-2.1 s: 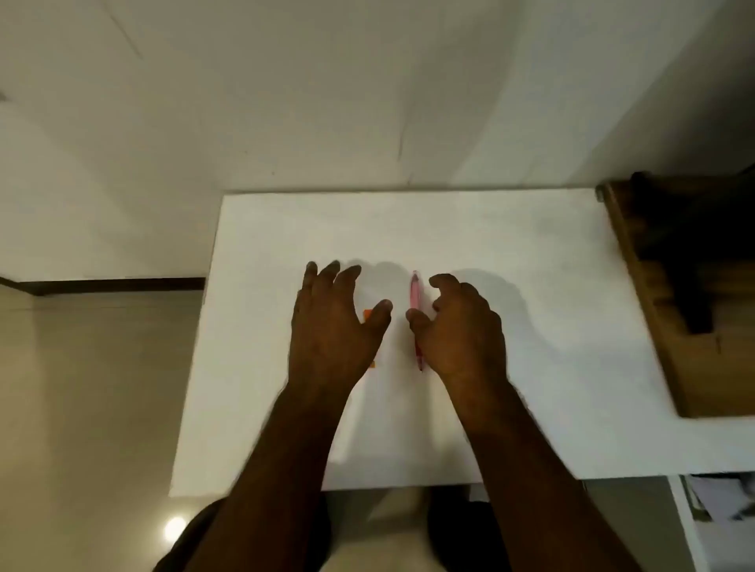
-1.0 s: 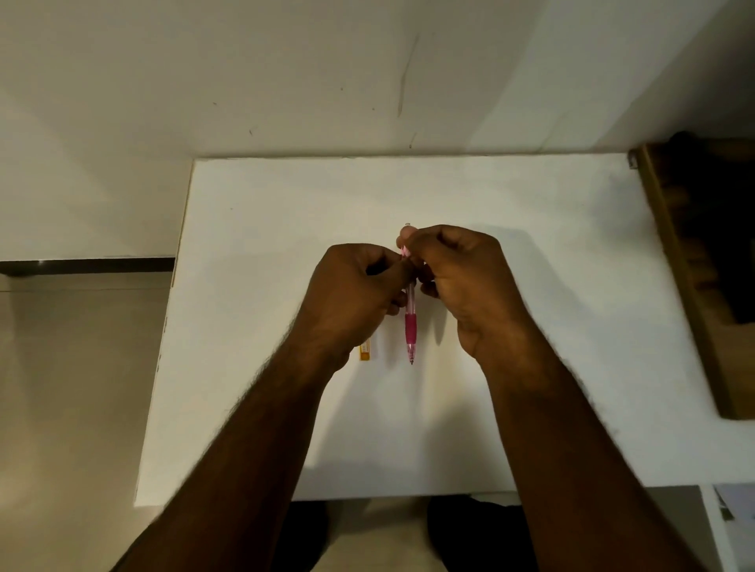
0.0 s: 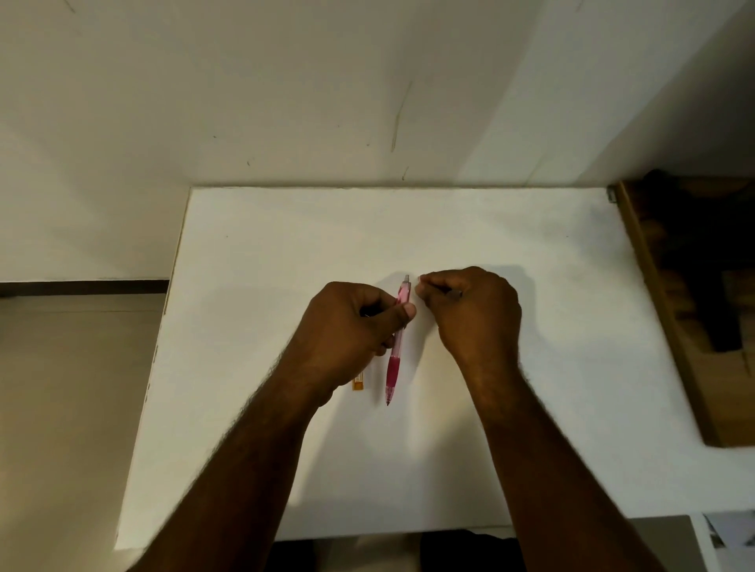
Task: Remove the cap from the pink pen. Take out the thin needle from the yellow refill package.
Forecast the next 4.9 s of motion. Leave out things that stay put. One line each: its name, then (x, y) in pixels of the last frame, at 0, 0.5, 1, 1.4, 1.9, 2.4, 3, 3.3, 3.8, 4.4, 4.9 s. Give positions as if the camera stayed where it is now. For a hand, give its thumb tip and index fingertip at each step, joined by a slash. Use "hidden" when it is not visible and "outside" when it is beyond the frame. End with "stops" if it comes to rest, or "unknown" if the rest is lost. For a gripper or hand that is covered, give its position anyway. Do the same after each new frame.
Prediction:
pink mechanical pencil: (398, 339) (397, 336) (398, 337) (396, 340) (401, 340) (405, 343) (397, 340) (405, 336) (413, 337) (419, 339) (421, 342)
yellow lead refill case: (359, 379) (359, 379) (359, 379) (359, 379) (359, 379) (359, 379) (359, 379) (359, 379) (359, 379) (359, 379) (366, 313)
orange refill case cap: (354, 327) (354, 327) (354, 327) (354, 327) (354, 327) (354, 327) (354, 327) (354, 327) (354, 327) (354, 327) (377, 303)
left hand: (411, 300)/(407, 321) (409, 298)/(408, 318) (412, 300)/(408, 319) (412, 301)/(405, 323) (412, 304)/(409, 324) (419, 304)/(412, 324) (412, 301)/(405, 319) (409, 296)/(409, 315) (383, 284)/(369, 297) (371, 335)/(338, 323) (381, 318)/(369, 284)
right hand: (424, 277)/(428, 273) (428, 267)/(425, 272) (429, 279)/(427, 274) (424, 281)/(426, 273) (414, 273)/(408, 279) (449, 257)/(443, 260) (447, 285)/(444, 282) (417, 307)/(420, 302) (396, 334)/(416, 318) (401, 310)/(429, 317) (382, 296)/(386, 292)

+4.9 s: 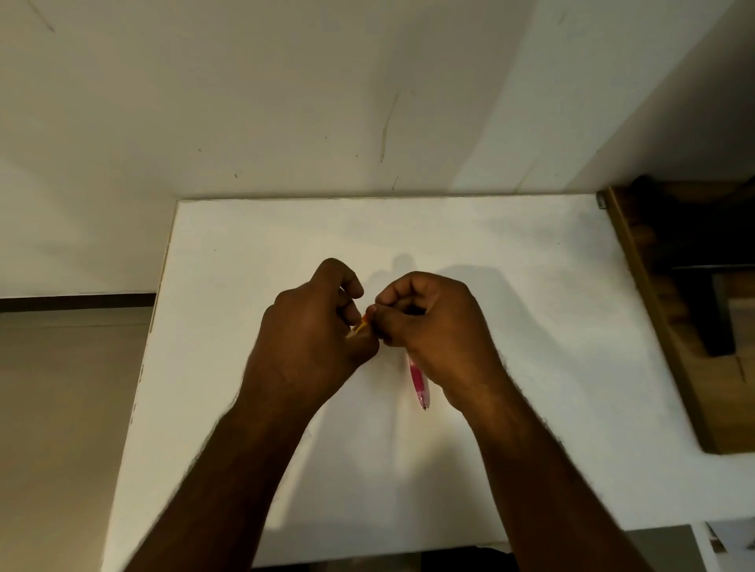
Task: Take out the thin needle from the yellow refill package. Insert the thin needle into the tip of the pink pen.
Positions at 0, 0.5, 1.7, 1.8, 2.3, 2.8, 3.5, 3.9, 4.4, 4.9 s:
pink mechanical pencil: (410, 355) (410, 355) (410, 355) (410, 355) (410, 355) (410, 355) (409, 353) (390, 365) (380, 363) (381, 323)
yellow lead refill case: (354, 333) (329, 325) (343, 304) (346, 306) (348, 318) (356, 325) (362, 317) (362, 317) (362, 317) hidden
orange refill case cap: (368, 317) hidden (369, 346) (369, 346) (369, 346) (369, 346) hidden hidden hidden hidden
thin pencil lead (needle): hidden hidden hidden hidden (382, 296) (419, 282) (428, 275) (431, 272) (416, 276) (439, 259)
left hand: (372, 332)/(359, 298) (360, 319)/(341, 279) (361, 316)/(368, 275) (362, 313)/(365, 273) (365, 319)/(365, 272) (372, 323)/(358, 281) (426, 346)/(382, 360) (405, 355)/(380, 376) (398, 355)/(361, 368) (389, 327)/(375, 329)
right hand: (373, 310)/(377, 305) (361, 329)/(359, 327) (383, 305)/(369, 292) (386, 297)/(377, 286) (396, 281)/(392, 266) (450, 269)/(463, 249) (460, 256)/(475, 242) (465, 254)/(481, 240) (447, 257)/(464, 242) (476, 240)/(494, 225)

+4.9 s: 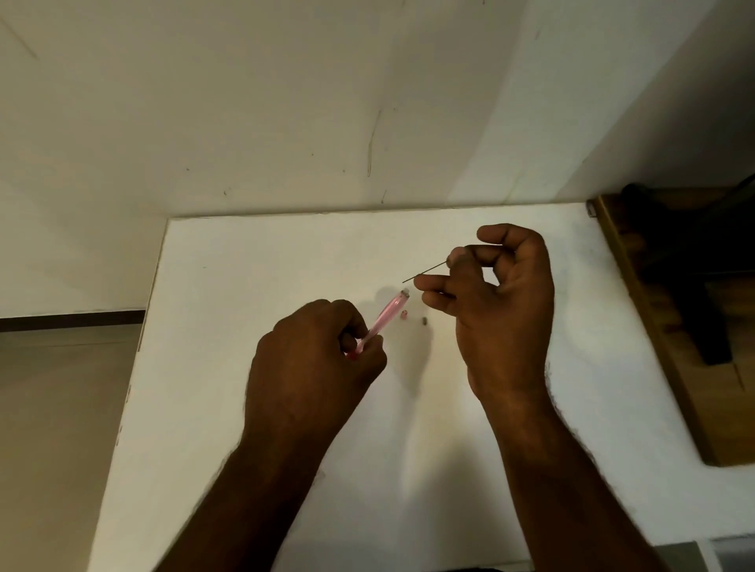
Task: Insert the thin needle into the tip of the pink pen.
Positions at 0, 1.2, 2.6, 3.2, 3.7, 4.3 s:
small clear pink pencil cap: (403, 315) (403, 315) hidden hidden hidden (406, 284)
small grey pencil eraser plug: (425, 321) (425, 321) (402, 291) stops
right hand: (462, 251)/(479, 236) (444, 253)/(467, 243) (419, 284)/(413, 281) (406, 296)/(399, 290) (398, 312)/(401, 297) (414, 286)/(416, 272)

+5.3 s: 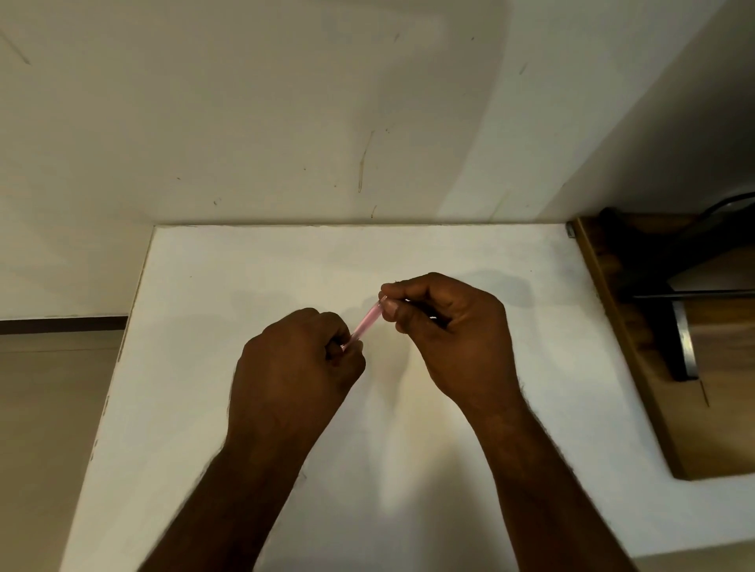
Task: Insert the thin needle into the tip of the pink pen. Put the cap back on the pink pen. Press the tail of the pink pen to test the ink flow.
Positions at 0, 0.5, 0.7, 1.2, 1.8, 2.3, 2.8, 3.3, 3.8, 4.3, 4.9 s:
pink mechanical pencil: (354, 337) (402, 326) (431, 340) (420, 310) (420, 310) (420, 310) (420, 310) (420, 310) (420, 310) (420, 286) (437, 300)
yellow lead refill case: hidden hidden hidden (314, 363) (319, 353) (344, 336) (341, 334) (348, 336) (355, 351) (352, 383) (352, 383)
orange refill case cap: hidden hidden (329, 384) (329, 384) (346, 358) (380, 311) (370, 310) (372, 321) (359, 335) hidden hidden
small clear pink pencil cap: (383, 300) (410, 263) (423, 286) (416, 296) (416, 296) (416, 296) (416, 296) (416, 296) (416, 296) (456, 237) hidden
left hand: (354, 345)/(345, 353) (379, 325)/(381, 331) (335, 316)/(339, 330) (295, 316)/(296, 327) (333, 347)/(314, 336) (359, 339)/(355, 327) (354, 338)/(352, 328) (358, 343)/(358, 334) (369, 346)/(352, 351) (368, 315)/(348, 337) (370, 319)/(357, 338)
right hand: (393, 301)/(388, 289) (398, 292)/(417, 281) (412, 311)/(429, 314) (348, 338)/(361, 329) (345, 355)/(354, 358) (385, 310)/(386, 301) (376, 313)/(376, 305) (381, 320)/(378, 315) (415, 308)/(433, 300) (422, 277)/(412, 266) (455, 256)/(438, 299)

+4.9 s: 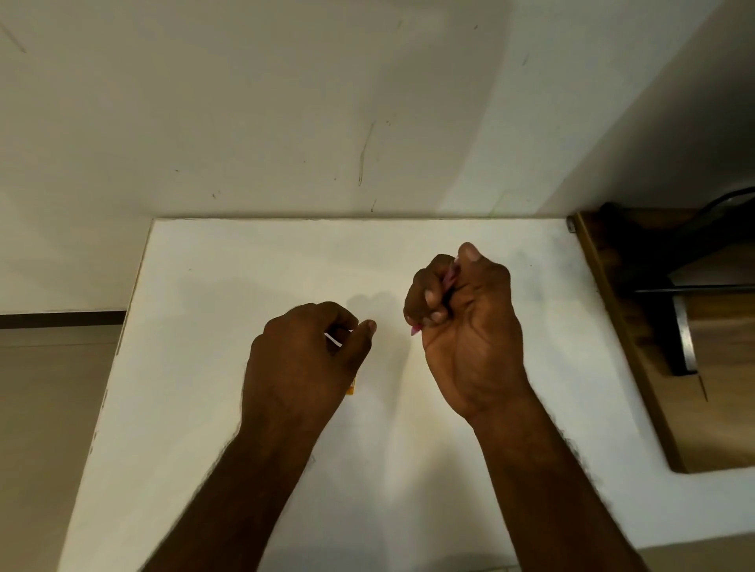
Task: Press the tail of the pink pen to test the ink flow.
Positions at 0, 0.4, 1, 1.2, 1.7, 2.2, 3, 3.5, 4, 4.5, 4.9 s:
pink mechanical pencil: (439, 295) (436, 296) (450, 297) (457, 300) (459, 300) (458, 302) (442, 303) (441, 305) (441, 305) (446, 310) (446, 310)
small clear pink pencil cap: hidden hidden (493, 257) (512, 264) (513, 262) (509, 270) (488, 264) (490, 264) (488, 270) (501, 280) (500, 279)
left hand: (370, 315)/(356, 334) (369, 317)/(356, 335) (367, 319)/(357, 335) (366, 320)/(356, 336) (363, 318)/(355, 335) (357, 311)/(350, 320) (336, 288)/(331, 286) (339, 293)/(335, 289) (340, 292)/(337, 289) (341, 295)/(340, 294) (341, 296)/(341, 295)
right hand: (456, 251)/(439, 295) (456, 252)/(433, 298) (496, 243)/(459, 294) (517, 250)/(477, 295) (519, 251)/(476, 295) (510, 256)/(477, 299) (488, 250)/(450, 302) (506, 248)/(445, 309) (492, 251)/(448, 313) (498, 259)/(464, 314) (501, 257)/(466, 313)

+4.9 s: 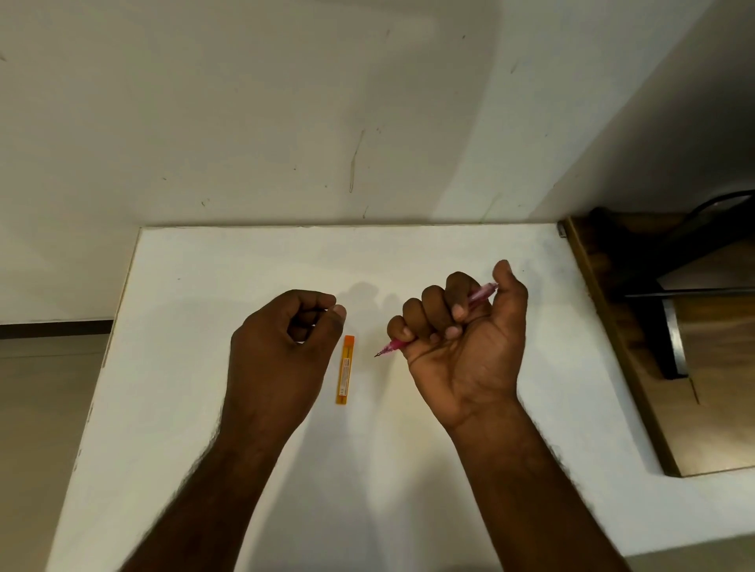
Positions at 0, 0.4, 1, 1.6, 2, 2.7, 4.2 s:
pink mechanical pencil: (438, 320) (439, 318) (435, 320) (439, 320) (440, 320) (448, 318) (394, 361)
small clear pink pencil cap: (492, 287) (498, 285) (491, 286) (499, 291) (500, 291) (508, 289) (389, 304)
left hand: (333, 305)/(333, 304) (334, 309)/(335, 305) (340, 330)/(346, 313) (357, 357)/(352, 316) (364, 354)/(356, 316) (346, 356)/(356, 329) (364, 364)/(349, 337)
right hand: (493, 264)/(458, 321) (504, 262)/(459, 320) (494, 264)/(457, 319) (498, 267)/(466, 318) (498, 268)/(467, 319) (506, 268)/(474, 316) (387, 322)/(395, 325)

